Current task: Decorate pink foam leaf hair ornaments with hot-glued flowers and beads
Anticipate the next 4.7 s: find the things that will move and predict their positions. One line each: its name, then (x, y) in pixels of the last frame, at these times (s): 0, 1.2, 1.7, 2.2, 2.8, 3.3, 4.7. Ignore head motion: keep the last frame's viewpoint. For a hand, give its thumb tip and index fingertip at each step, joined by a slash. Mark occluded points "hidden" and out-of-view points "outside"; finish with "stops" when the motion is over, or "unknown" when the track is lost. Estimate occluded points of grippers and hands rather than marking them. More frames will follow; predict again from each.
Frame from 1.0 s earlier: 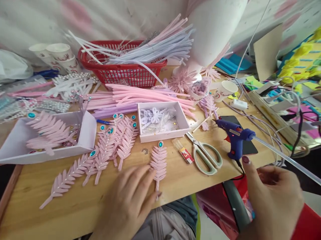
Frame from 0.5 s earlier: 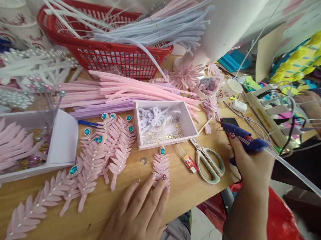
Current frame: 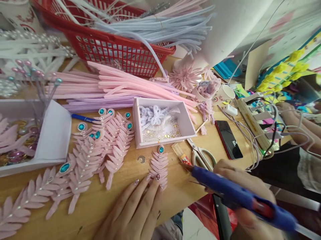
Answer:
blue hot glue gun: hidden (199, 181) (200, 182) (199, 183) (200, 186) (200, 187) (203, 195)
left hand: (151, 212)/(160, 190) (155, 215)/(165, 194) (155, 216)/(165, 195) (155, 217)/(166, 195) (155, 218)/(165, 195) (156, 219)/(166, 194) (157, 220)/(166, 199)

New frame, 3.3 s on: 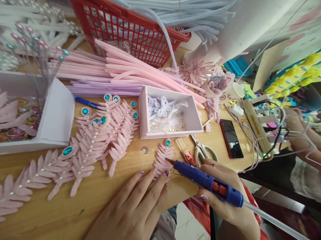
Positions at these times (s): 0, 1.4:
blue hot glue gun: (207, 181) (209, 189)
right hand: (199, 195)/(199, 186) (199, 203)/(203, 194)

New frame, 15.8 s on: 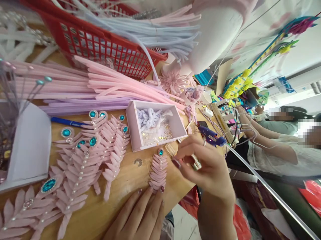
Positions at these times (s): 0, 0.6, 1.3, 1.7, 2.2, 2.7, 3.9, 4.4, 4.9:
blue hot glue gun: (211, 136) (211, 136) (211, 136) (211, 136) (214, 139) (250, 185) (205, 195) (204, 197) (205, 200)
right hand: (175, 156)/(175, 161) (167, 171)/(163, 174) (170, 175)/(162, 175) (183, 174)/(177, 175) (203, 138)/(206, 140) (229, 189)/(213, 181) (191, 209)/(194, 196) (190, 211)/(194, 199) (194, 216)/(194, 201)

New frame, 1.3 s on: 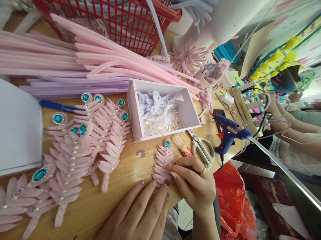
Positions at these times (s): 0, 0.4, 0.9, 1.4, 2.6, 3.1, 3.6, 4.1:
blue hot glue gun: (231, 129) (231, 129) (233, 130) (297, 201) (223, 206) (222, 208) (224, 213) (222, 213)
left hand: (163, 212)/(167, 195) (162, 214)/(168, 195) (161, 214)/(169, 196) (162, 224)/(172, 208) (158, 224)/(169, 207) (158, 224)/(168, 203) stops
right hand: (176, 169)/(167, 168) (192, 170)/(186, 171) (220, 128)/(223, 131) (258, 198)/(231, 182) (201, 213)/(204, 196) (199, 214)/(204, 198) (204, 221)/(205, 200) (201, 223)/(204, 200)

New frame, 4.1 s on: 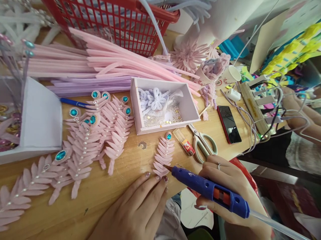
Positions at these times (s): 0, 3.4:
blue hot glue gun: (208, 189) (241, 112)
right hand: (195, 206)/(202, 190) (172, 114)/(171, 121)

